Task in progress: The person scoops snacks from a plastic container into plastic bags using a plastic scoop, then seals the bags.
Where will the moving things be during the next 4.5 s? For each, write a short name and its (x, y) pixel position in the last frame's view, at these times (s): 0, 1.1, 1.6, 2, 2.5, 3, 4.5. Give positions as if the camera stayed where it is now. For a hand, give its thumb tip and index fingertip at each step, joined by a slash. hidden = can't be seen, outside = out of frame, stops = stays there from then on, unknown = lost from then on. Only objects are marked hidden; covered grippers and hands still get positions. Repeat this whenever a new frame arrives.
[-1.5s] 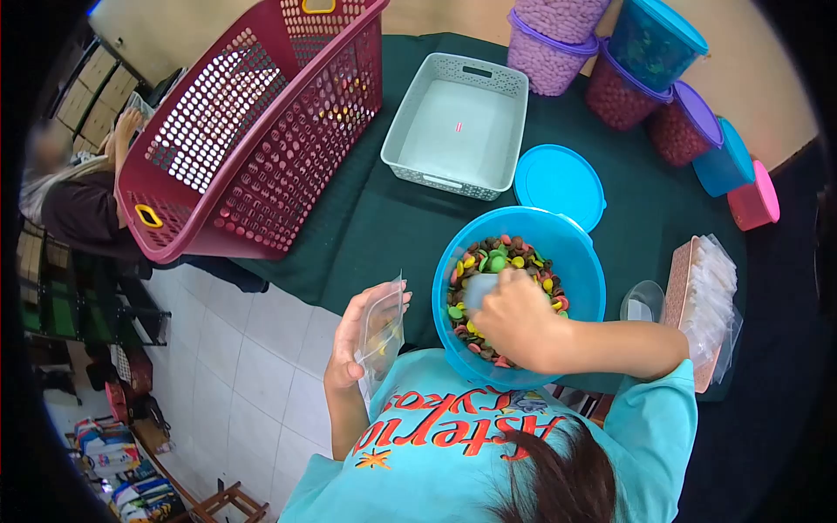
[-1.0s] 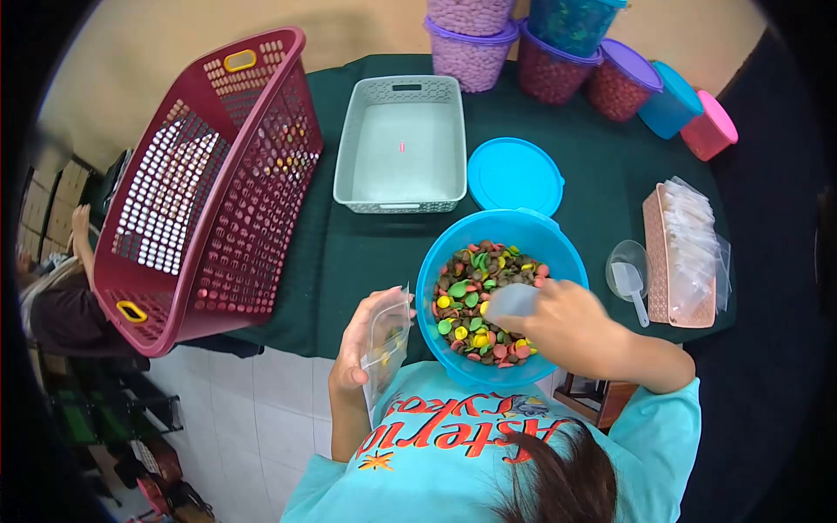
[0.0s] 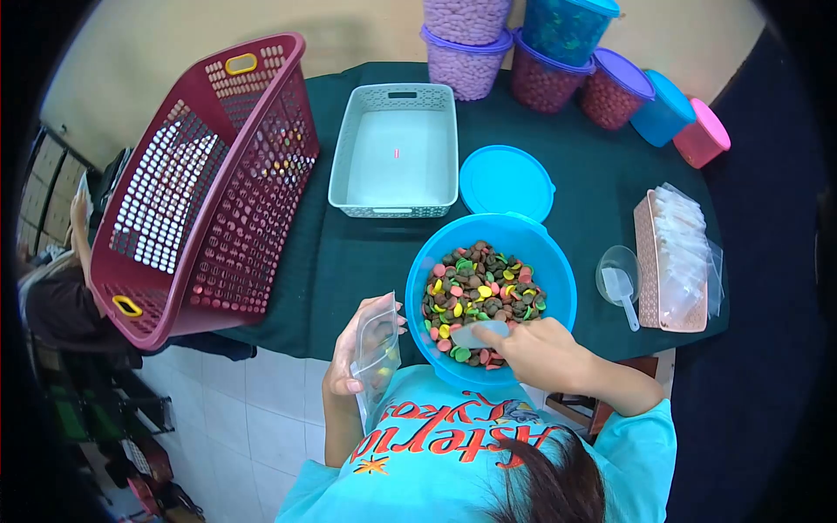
translucent plastic scoop: (479, 335) (495, 283) (485, 277) (473, 294) (489, 280) (486, 316) (537, 261)
clear zip bag: (377, 356) (385, 351) (386, 305) (394, 272) (393, 310) (409, 355) (395, 299)
left hand: (357, 390)/(389, 297) (375, 386)/(390, 298) (366, 334)/(411, 265) (370, 298)/(418, 241) (383, 343)/(403, 270) (415, 394)/(403, 308) (405, 339)/(407, 244)
right hand: (512, 355)/(481, 328) (519, 299)/(511, 268) (513, 299)/(504, 267) (496, 297)/(484, 278) (512, 280)/(498, 262) (505, 321)/(487, 298) (554, 232)/(581, 258)

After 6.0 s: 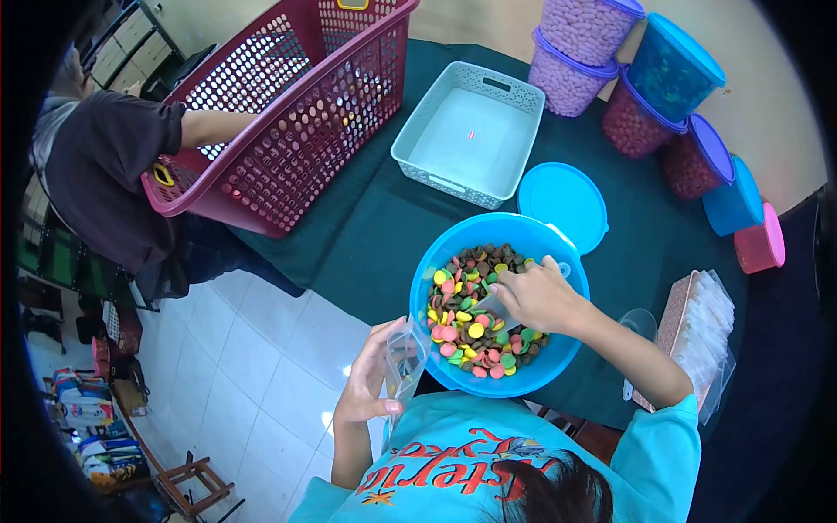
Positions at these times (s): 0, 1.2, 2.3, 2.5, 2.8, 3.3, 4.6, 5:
translucent plastic scoop: (494, 307) (493, 327) (528, 295) (545, 299) (557, 272) stops
clear zip bag: (404, 369) (380, 295) (443, 287) (436, 286) (450, 290) (486, 337) (483, 343) (480, 345)
left hand: (401, 414)/(402, 321) (354, 341)/(401, 250) (452, 342)/(453, 225) (443, 337)/(426, 221) (467, 334)/(416, 222) (444, 278)/(451, 273) (506, 289)/(508, 289) (506, 294)/(519, 287)
right hand: (496, 289)/(506, 291) (504, 293)/(508, 309) (551, 258)/(554, 277) (573, 257)/(567, 282) (506, 321)/(513, 295) (519, 276)/(511, 285) (524, 302)/(524, 296) (509, 290)/(515, 277)

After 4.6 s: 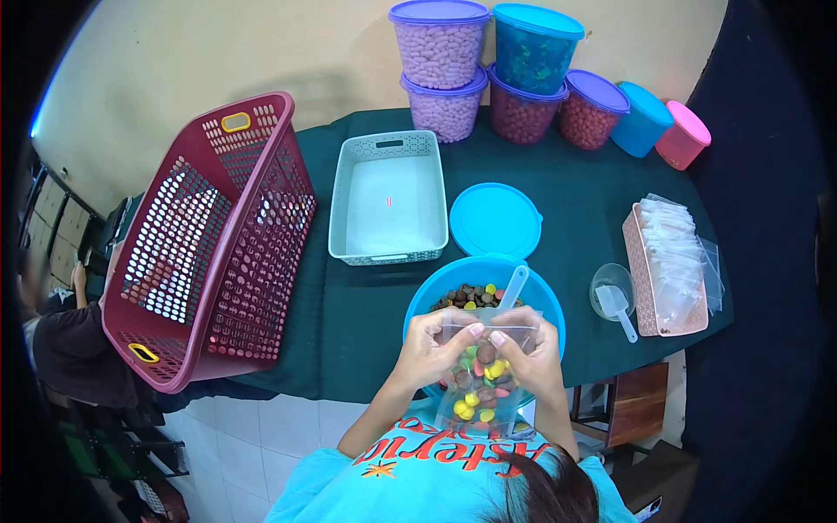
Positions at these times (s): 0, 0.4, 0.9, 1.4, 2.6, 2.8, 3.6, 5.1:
clear zip bag: (483, 377) (481, 380) (478, 384) (477, 386) (485, 358) (475, 358) (155, 310) hidden
blue tub of colorful snacks: (484, 320) (484, 320) (484, 320) (484, 320) (484, 320) (484, 320) (484, 320) (507, 305)
left hand: (478, 329)/(480, 326) (480, 334)/(487, 322) (449, 357)/(447, 351) (430, 369)/(429, 362) (470, 381)/(472, 347) (467, 379)/(462, 347) (139, 322)/(143, 306) (456, 362)/(448, 339)
right hand: (497, 331)/(495, 326) (480, 328)/(480, 316) (480, 340)/(478, 335) (493, 335)/(493, 333) (527, 316)/(538, 328) (506, 328)/(509, 318) (469, 378)/(457, 353) (579, 382)/(581, 355)

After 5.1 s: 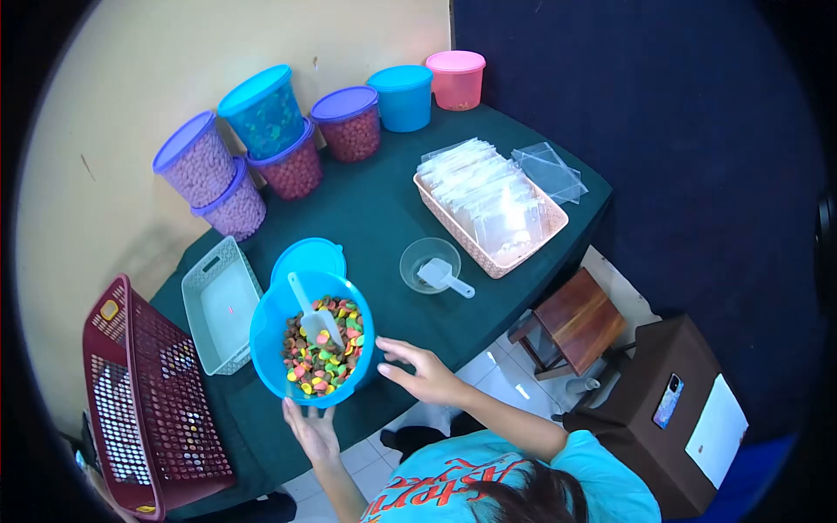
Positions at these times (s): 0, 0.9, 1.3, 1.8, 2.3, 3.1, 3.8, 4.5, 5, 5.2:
clear zip bag: hidden (589, 267) (498, 213) (497, 215) (524, 212) (427, 468) (310, 425) (255, 393) (261, 429) (266, 439)
left hand: (286, 402)/(287, 388) (483, 217)/(475, 205) (490, 213)/(478, 201) (467, 278)/(445, 271) (513, 294)/(489, 280) (403, 505)/(393, 427) (327, 452)/(292, 400) (214, 402)/(224, 416) (225, 434)/(206, 400) (279, 477)/(259, 405)
right hand: (383, 368)/(378, 344) (594, 255)/(595, 271) (505, 230)/(500, 211) (493, 213)/(488, 209) (513, 189)/(503, 187) (423, 449)/(385, 445) (332, 423)/(323, 424) (308, 400)/(288, 401) (297, 436)/(289, 437) (295, 451)/(287, 449)

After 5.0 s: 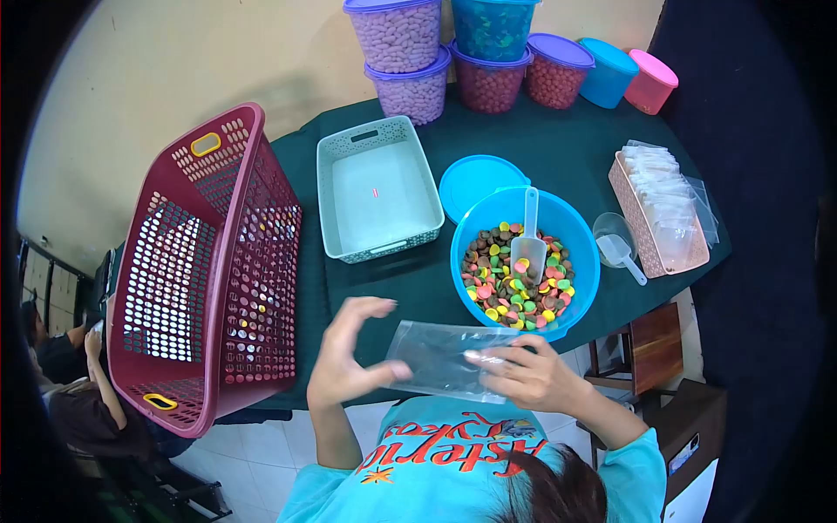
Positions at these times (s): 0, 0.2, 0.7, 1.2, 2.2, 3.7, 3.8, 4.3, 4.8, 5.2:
translucent plastic scoop: (528, 247) (528, 247) (528, 247) (527, 249) (504, 231) (474, 264) (521, 234) (547, 287) (523, 324) (510, 322)
clear zip bag: (447, 361) (457, 377) (483, 369) (477, 383) (463, 349) (465, 371) (466, 372) (452, 366) (434, 342) (438, 339)
left hand: (410, 365)/(390, 310) (463, 427)/(477, 335) (500, 409)/(482, 334) (505, 413)/(457, 353) (455, 398)/(466, 311) (466, 400)/(445, 318) (466, 403)/(444, 319) (451, 408)/(443, 319) (418, 387)/(443, 308) (442, 389)/(438, 306)
right hand: (501, 380)/(495, 380) (486, 396)/(480, 393) (558, 336)/(550, 321) (538, 236)/(526, 212) (539, 237)/(530, 222) (495, 253)/(484, 244) (528, 249)/(519, 238) (574, 282)/(572, 278) (556, 325)/(560, 321) (534, 306)/(529, 305)

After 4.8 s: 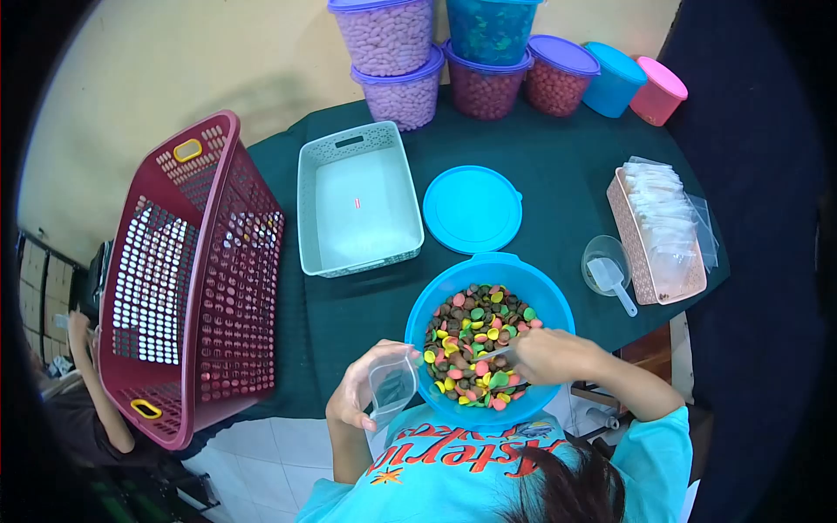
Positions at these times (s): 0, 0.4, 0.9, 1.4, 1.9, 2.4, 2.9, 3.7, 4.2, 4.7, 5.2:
translucent plastic scoop: (498, 357) (483, 354) (504, 328) (491, 374) (511, 354) (543, 337) (488, 311) (479, 318) (488, 341) (474, 352) (487, 338)
clear zip bag: (392, 387) (396, 385) (440, 397) (461, 395) (450, 380) (456, 375) (340, 417) (368, 439) (349, 392) (358, 375) (405, 402)
left hand: (372, 432)/(406, 350) (395, 436)/(400, 349) (475, 419)/(426, 365) (507, 402)/(466, 354) (491, 406)/(477, 317) (487, 405)/(483, 310) (270, 430)/(313, 352) (308, 467)/(337, 392) (292, 403)/(337, 332) (308, 384)/(366, 314) (439, 425)/(383, 352)
right hand: (529, 366)/(534, 362) (507, 345)/(504, 341) (531, 301)/(514, 308) (504, 357)/(506, 345) (533, 329)/(521, 300) (545, 319)/(538, 319) (486, 331)/(472, 315) (483, 330)/(472, 316) (481, 346)/(476, 337) (465, 355)/(462, 354) (481, 320)/(466, 323)

